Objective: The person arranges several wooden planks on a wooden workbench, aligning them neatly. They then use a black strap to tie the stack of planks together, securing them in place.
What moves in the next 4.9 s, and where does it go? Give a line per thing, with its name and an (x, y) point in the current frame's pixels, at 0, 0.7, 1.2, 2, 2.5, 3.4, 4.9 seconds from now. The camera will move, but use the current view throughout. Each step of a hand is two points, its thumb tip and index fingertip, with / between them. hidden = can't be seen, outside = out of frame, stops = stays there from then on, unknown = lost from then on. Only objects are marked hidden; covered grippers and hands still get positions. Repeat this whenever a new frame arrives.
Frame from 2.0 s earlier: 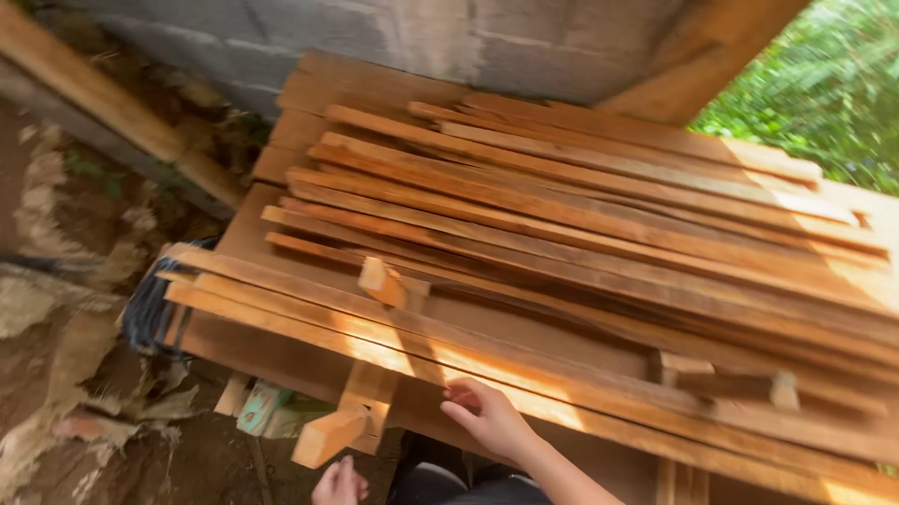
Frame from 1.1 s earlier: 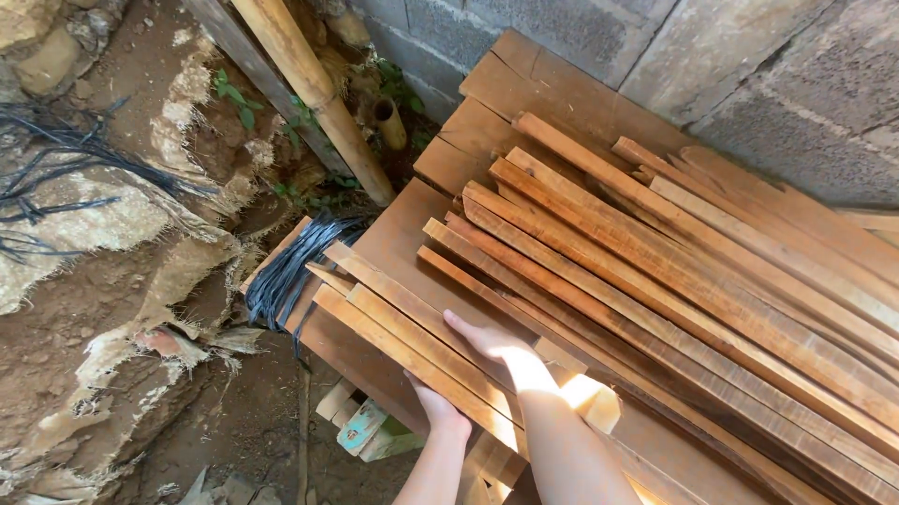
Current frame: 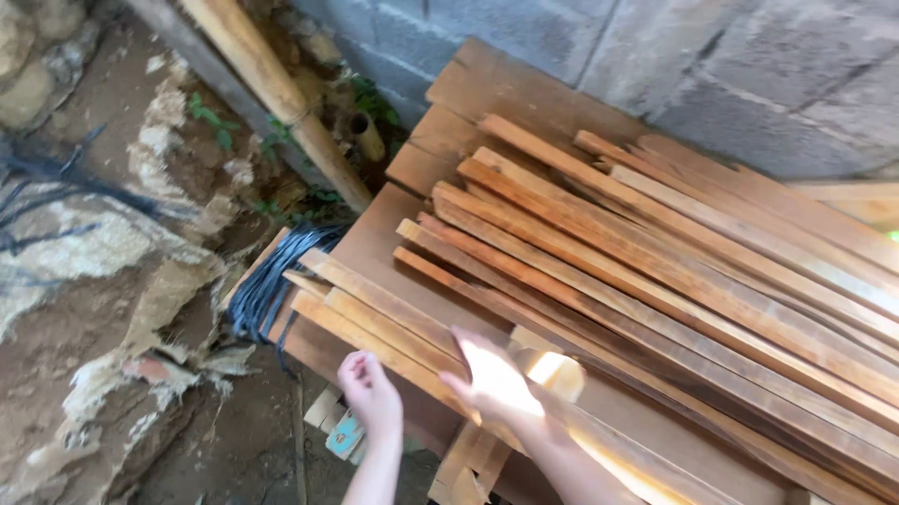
grey-brown wooden plank: (576, 421) (643, 494) outside outside outside outside outside
orange wooden plank: (449, 372) outside outside outside outside outside outside
long thin wooden plank: (435, 389) outside outside outside outside outside outside
left hand: (372, 358)/(366, 351) outside outside outside outside outside outside
right hand: (445, 377)/(457, 328) outside outside outside outside outside outside

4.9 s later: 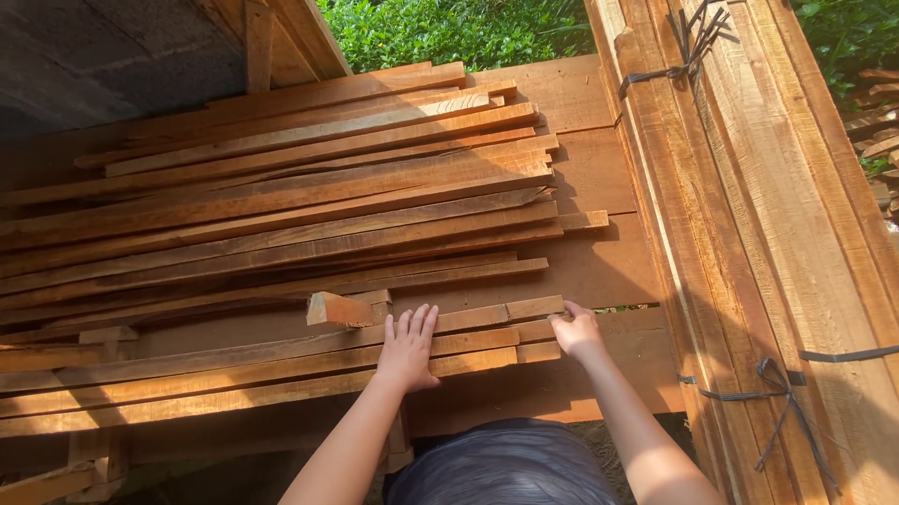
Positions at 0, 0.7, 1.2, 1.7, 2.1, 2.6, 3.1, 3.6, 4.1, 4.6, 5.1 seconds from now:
orange wooden plank: (246, 377) (228, 383) (232, 379) (221, 381) (220, 377) (237, 382) (236, 387) (228, 381) (238, 374) stops
long thin wooden plank: (246, 397) (241, 399) (238, 399) (220, 403) (240, 395) (251, 401) (242, 406) (235, 400) (245, 394) stops
golden wooden plank: (302, 396) (302, 396) (292, 399) (276, 400) (295, 394) (306, 399) (297, 404) (302, 396) stops
brown wooden plank: (537, 331) (542, 332) (524, 336) (524, 336) (524, 336) (524, 336) (524, 336) (521, 338) (522, 339) (513, 340) (507, 339)
pointed wooden plank: (534, 307) (497, 317) stops
right hand: (550, 317)/(564, 306) (490, 337)/(492, 317) (507, 375)/(512, 357) (476, 374)/(483, 352) (517, 373)/(518, 351) (547, 371)/(542, 356) (544, 372)/(539, 354) (552, 297)/(534, 318) (548, 298)/(534, 312) (540, 305)/(537, 317) (528, 302)/(520, 315)

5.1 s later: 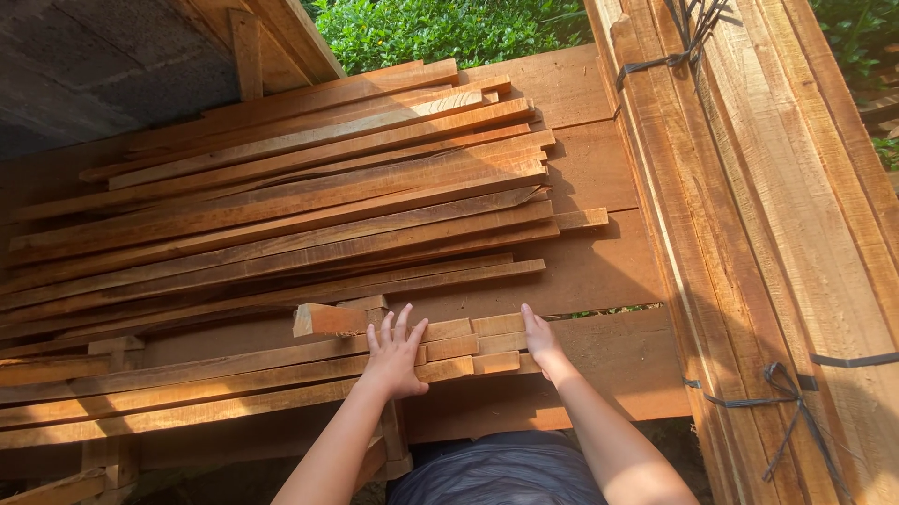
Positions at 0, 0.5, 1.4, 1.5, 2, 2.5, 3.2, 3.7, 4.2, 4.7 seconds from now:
grey-brown wooden plank: (225, 365) (228, 360) (237, 354) (238, 353) (220, 358) (236, 355) (231, 360) (239, 361) (278, 354) (270, 354)
orange wooden plank: (225, 384) (228, 381) (237, 373) (238, 372) (221, 378) (237, 374) (233, 378) (240, 382) (278, 378) (277, 377)
long thin wooden plank: (232, 404) (235, 400) (237, 394) (239, 393) (221, 399) (237, 395) (230, 402) (252, 408) (291, 405) (298, 395)
golden wooden plank: (295, 401) (297, 399) (298, 394) (300, 392) (287, 396) (300, 393) (299, 397) (312, 403) (344, 403) (348, 399)
left hand: (423, 390)/(421, 322) (423, 389)/(422, 321) (423, 384)/(423, 316) (421, 383)/(421, 316) (422, 384)/(422, 317) (426, 384)/(426, 317) (433, 394)/(422, 316) (448, 389)/(447, 312) (489, 388)/(490, 311) (490, 382)/(487, 310)
right hand: (524, 306)/(517, 319) (564, 283)/(535, 304) (536, 297)/(537, 321) (555, 289)/(528, 309) (529, 297)/(511, 313) (522, 300)/(528, 296) (469, 386)/(445, 319) (522, 380)/(503, 315) (560, 382)/(560, 312) (546, 270)/(538, 297)

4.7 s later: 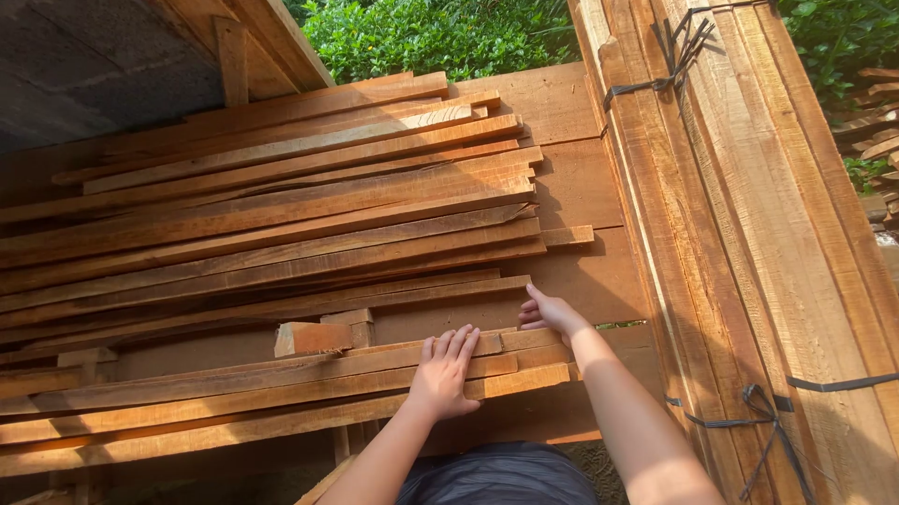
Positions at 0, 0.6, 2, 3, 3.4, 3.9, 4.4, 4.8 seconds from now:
orange wooden plank: (253, 401) (252, 397) (251, 396) (252, 397) (253, 402) (251, 401) (234, 399) (234, 401)
long thin wooden plank: (274, 424) (273, 422) (272, 423) (244, 429) (279, 454) stops
golden wooden plank: (330, 422) (330, 422) (330, 422) (288, 421) (283, 429) stops
left hand: (475, 402)/(472, 329) (472, 404)/(467, 333) (458, 403)/(459, 328) (455, 402)/(460, 328) (454, 410)/(458, 330) (470, 402)/(456, 326) (448, 380)/(437, 324) (460, 376)/(454, 333)
right hand: (531, 286)/(523, 312) (503, 304)/(492, 314) (563, 291)/(558, 293) (531, 318)/(519, 329) (531, 325)/(518, 333) (514, 335)/(516, 332) (530, 315)/(519, 316) (539, 298)/(514, 306)

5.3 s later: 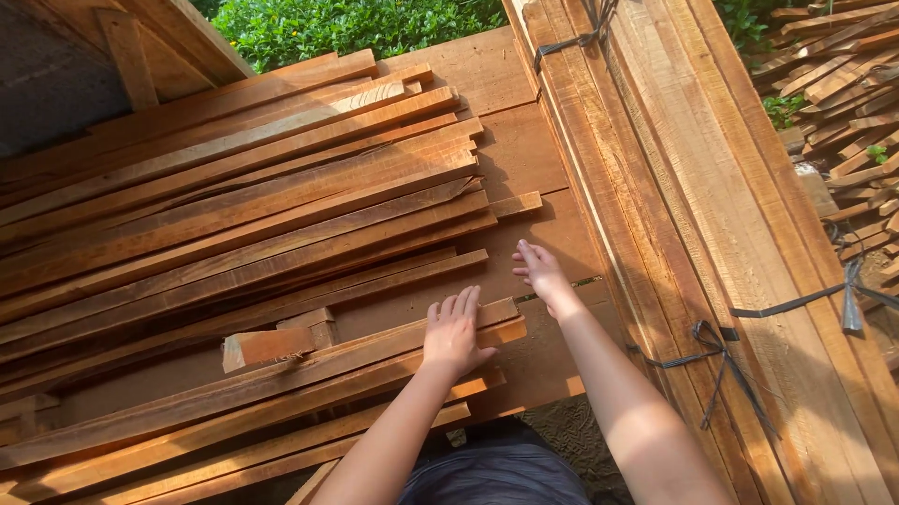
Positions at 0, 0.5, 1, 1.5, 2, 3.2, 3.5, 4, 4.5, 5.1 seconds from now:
grey-brown wooden plank: (253, 386) (256, 377) (245, 380) (234, 380) (240, 383) (144, 422) (111, 427) (82, 430) (111, 425) (120, 422)
orange wooden plank: (267, 414) (271, 404) (260, 407) (257, 404) (249, 410) (153, 458) (169, 445) (143, 450) (156, 435) (164, 432)
pointed wooden plank: hidden hidden hidden hidden hidden (77, 443) (77, 443) (77, 443) outside outside
left hand: (493, 354)/(475, 288) (471, 362)/(454, 303) (470, 360)/(456, 302) (465, 360)/(455, 306) (457, 359)/(454, 305) (254, 447)/(200, 384) (188, 460)/(173, 390) (138, 473)/(122, 407) (134, 463)/(137, 405) (124, 464)/(132, 409)
right hand: (522, 242)/(519, 248) (480, 249)/(483, 269) (466, 258)/(460, 275) (512, 255)/(502, 269) (488, 277)/(470, 288) (449, 367)/(452, 303) (387, 375)/(419, 318) (149, 474)/(126, 417) (169, 453)/(153, 400) (176, 455)/(162, 401)

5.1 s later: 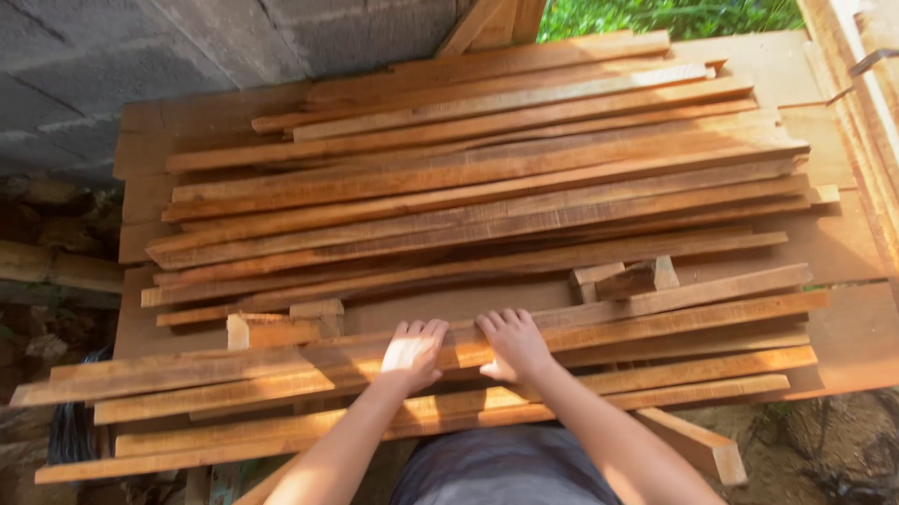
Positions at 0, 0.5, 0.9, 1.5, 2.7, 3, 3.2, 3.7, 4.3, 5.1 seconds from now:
golden wooden plank: (471, 401) (471, 401) (471, 401) (471, 401) (471, 401) (471, 401) (472, 390) (478, 380) (475, 365) (472, 357)
pointed wooden plank: (225, 375) (226, 380) (70, 400) stops
left hand: (436, 375)/(443, 324) (437, 379)/(437, 327) (437, 372)/(435, 323) (435, 370)/(435, 317) (455, 402)/(450, 374) (449, 436)/(417, 392) (463, 427)/(424, 402) (452, 410)/(431, 394) (441, 391)/(436, 375) (431, 384)/(424, 374)
right hand: (488, 373)/(481, 319) (481, 370)/(479, 320) (484, 363)/(479, 315) (488, 364)/(479, 311) (496, 375)/(501, 341) (524, 411)/(537, 378) (515, 421)/(536, 387) (534, 398)/(541, 380) (535, 381)/(534, 373) (544, 373)/(551, 364)

